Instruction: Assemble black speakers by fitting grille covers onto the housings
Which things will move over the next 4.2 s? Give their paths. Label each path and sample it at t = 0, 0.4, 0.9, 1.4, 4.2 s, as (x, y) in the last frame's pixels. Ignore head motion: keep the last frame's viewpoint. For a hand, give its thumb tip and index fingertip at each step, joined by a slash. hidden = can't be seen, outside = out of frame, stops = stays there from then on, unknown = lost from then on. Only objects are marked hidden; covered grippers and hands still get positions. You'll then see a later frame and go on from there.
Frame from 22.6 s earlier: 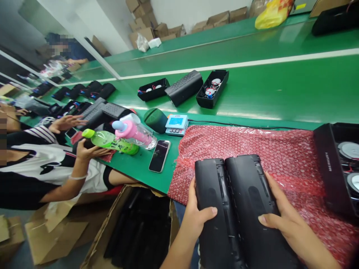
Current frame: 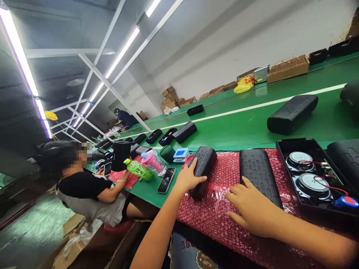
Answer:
black speaker grille cover: (202, 167) (203, 167) (203, 167) (203, 167) outside
left hand: (206, 178)/(196, 158) (207, 179)/(197, 158) (208, 179)/(197, 159) (206, 178)/(196, 159) outside

